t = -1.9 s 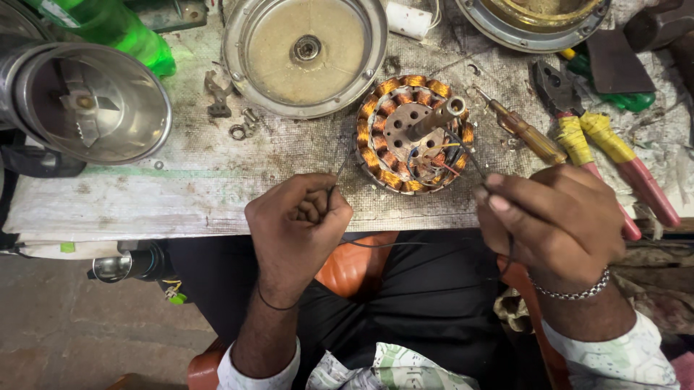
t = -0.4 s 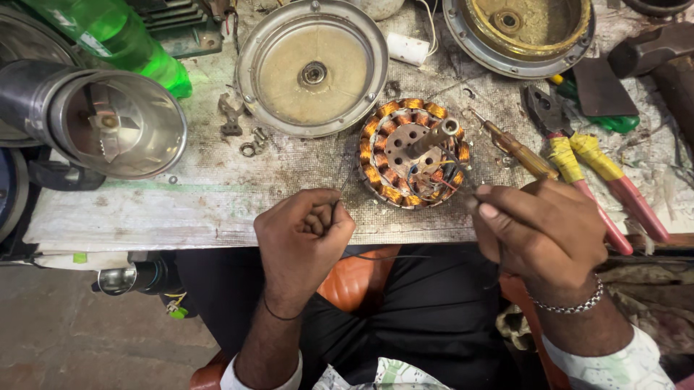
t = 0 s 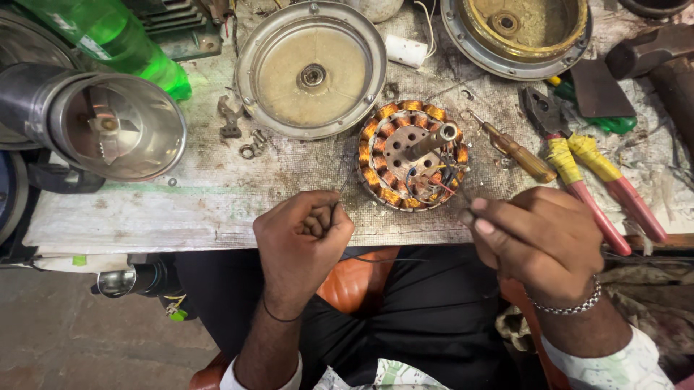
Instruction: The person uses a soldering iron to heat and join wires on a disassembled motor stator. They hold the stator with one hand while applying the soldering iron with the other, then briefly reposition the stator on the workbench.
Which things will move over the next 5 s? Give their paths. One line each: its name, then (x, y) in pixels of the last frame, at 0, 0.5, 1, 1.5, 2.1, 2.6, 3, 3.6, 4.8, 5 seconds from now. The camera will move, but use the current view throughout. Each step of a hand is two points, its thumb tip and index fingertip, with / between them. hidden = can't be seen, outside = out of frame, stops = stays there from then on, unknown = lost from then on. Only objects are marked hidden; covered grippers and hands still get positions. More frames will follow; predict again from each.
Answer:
right hand: (464, 211)/(487, 224) (461, 206)/(477, 222) (462, 207)/(482, 212) (465, 209)/(476, 213) (462, 209)/(474, 214) (460, 206)/(474, 215) (464, 209)/(476, 217) (463, 207)/(474, 212) (451, 211)/(467, 221) (460, 205)/(476, 213)

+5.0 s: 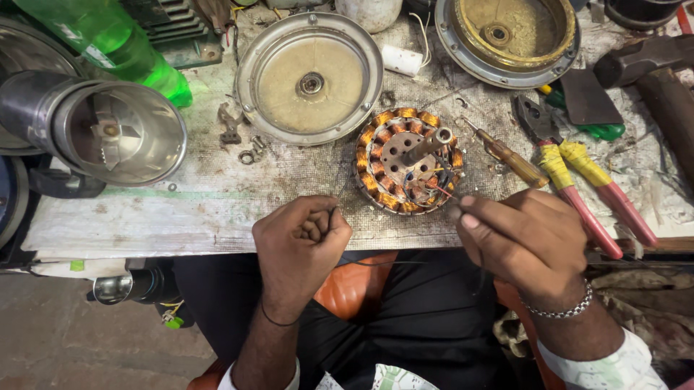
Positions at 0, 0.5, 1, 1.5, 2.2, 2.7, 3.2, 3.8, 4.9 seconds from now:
thin black wire: (483, 280) (486, 279) (483, 282) (479, 280) (482, 280) (479, 279) (483, 282) (500, 277) (508, 299)
right hand: (456, 209)/(471, 217) (458, 207)/(476, 219) (460, 214)/(471, 219) (453, 211)/(466, 219) (453, 214)/(475, 217) (452, 212)/(470, 220) (454, 212)/(469, 213) (470, 190)/(474, 193) (480, 191)/(478, 188)

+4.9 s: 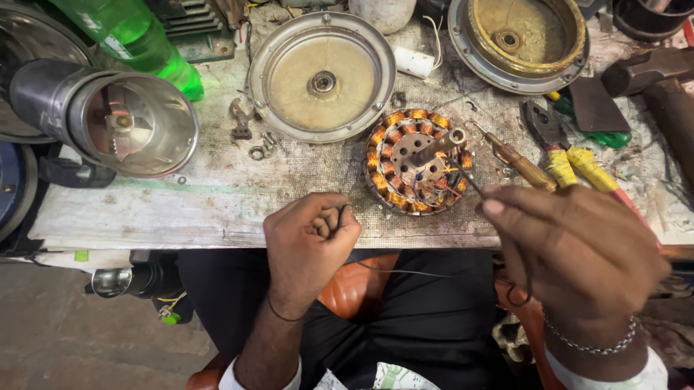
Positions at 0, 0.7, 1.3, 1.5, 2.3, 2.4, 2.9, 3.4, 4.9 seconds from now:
thin black wire: (514, 301) (533, 285) (562, 281) (563, 282) (567, 279) (565, 283) (543, 281) stops
right hand: (490, 193)/(488, 190) (548, 205)/(559, 186) (558, 149)/(578, 136) (555, 133)/(570, 118) (549, 112)/(562, 102) (533, 111)/(548, 107) (502, 147)/(503, 127) (535, 164)/(533, 151) (494, 138)/(510, 126)

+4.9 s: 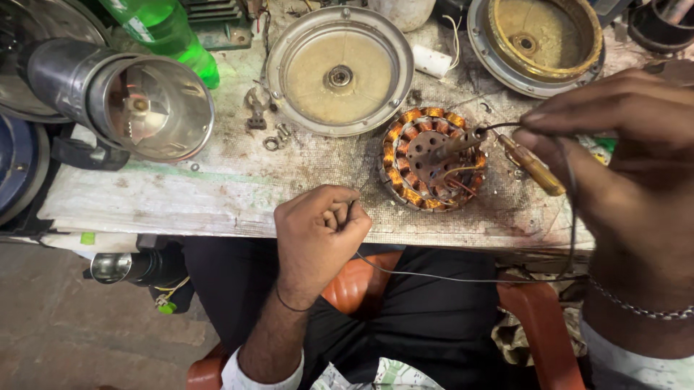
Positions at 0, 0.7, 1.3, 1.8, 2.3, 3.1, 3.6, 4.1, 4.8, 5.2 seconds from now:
thin black wire: (548, 281) (547, 281) (548, 282) (551, 280) (549, 279) (524, 281) (529, 281) stops
right hand: (510, 140)/(526, 128) (520, 135)/(532, 133) (516, 133)/(536, 138) (522, 132)/(539, 131) (518, 121)/(537, 120) (508, 147)/(521, 144) (508, 137)/(521, 135) (503, 133)/(517, 129) (507, 135)/(519, 136) (499, 127)/(520, 122)

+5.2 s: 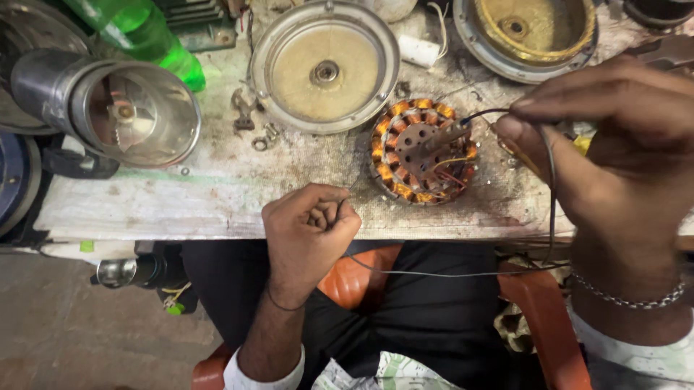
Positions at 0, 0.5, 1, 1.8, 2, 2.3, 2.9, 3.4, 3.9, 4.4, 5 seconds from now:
thin black wire: (526, 271) (527, 270) (524, 271) (504, 271) (509, 270) (510, 270) (501, 271) stops
right hand: (487, 116)/(508, 110) (497, 128)/(505, 124) (488, 116)/(507, 112) (484, 142)/(480, 132) (487, 126)/(492, 124) (489, 129)/(496, 126) (481, 131)/(478, 130) (486, 133)/(487, 126) (489, 128)/(488, 129) (483, 125)/(484, 127) (489, 133)/(478, 133)

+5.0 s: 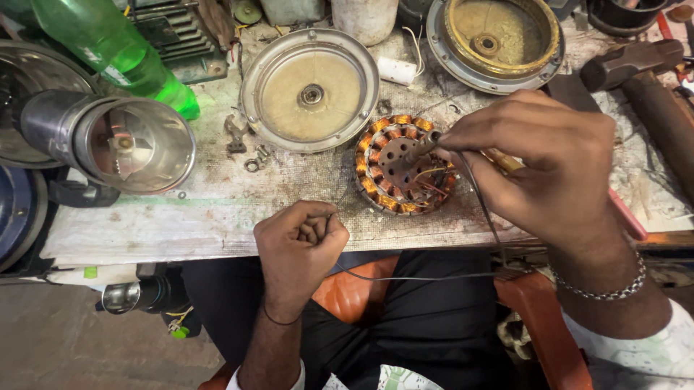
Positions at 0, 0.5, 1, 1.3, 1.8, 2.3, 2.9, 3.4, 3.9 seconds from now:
thin black wire: (488, 274) (487, 274) (492, 275) (496, 276) (499, 276) (493, 276) (504, 277) (503, 277) (529, 275)
right hand: (466, 143)/(455, 143) (460, 144)/(457, 144) (470, 136)/(461, 140) (467, 131)/(464, 133) (461, 140)/(464, 145) (458, 145)/(459, 152) (464, 136)/(467, 141) (467, 143)/(473, 145) (534, 132)/(559, 127)

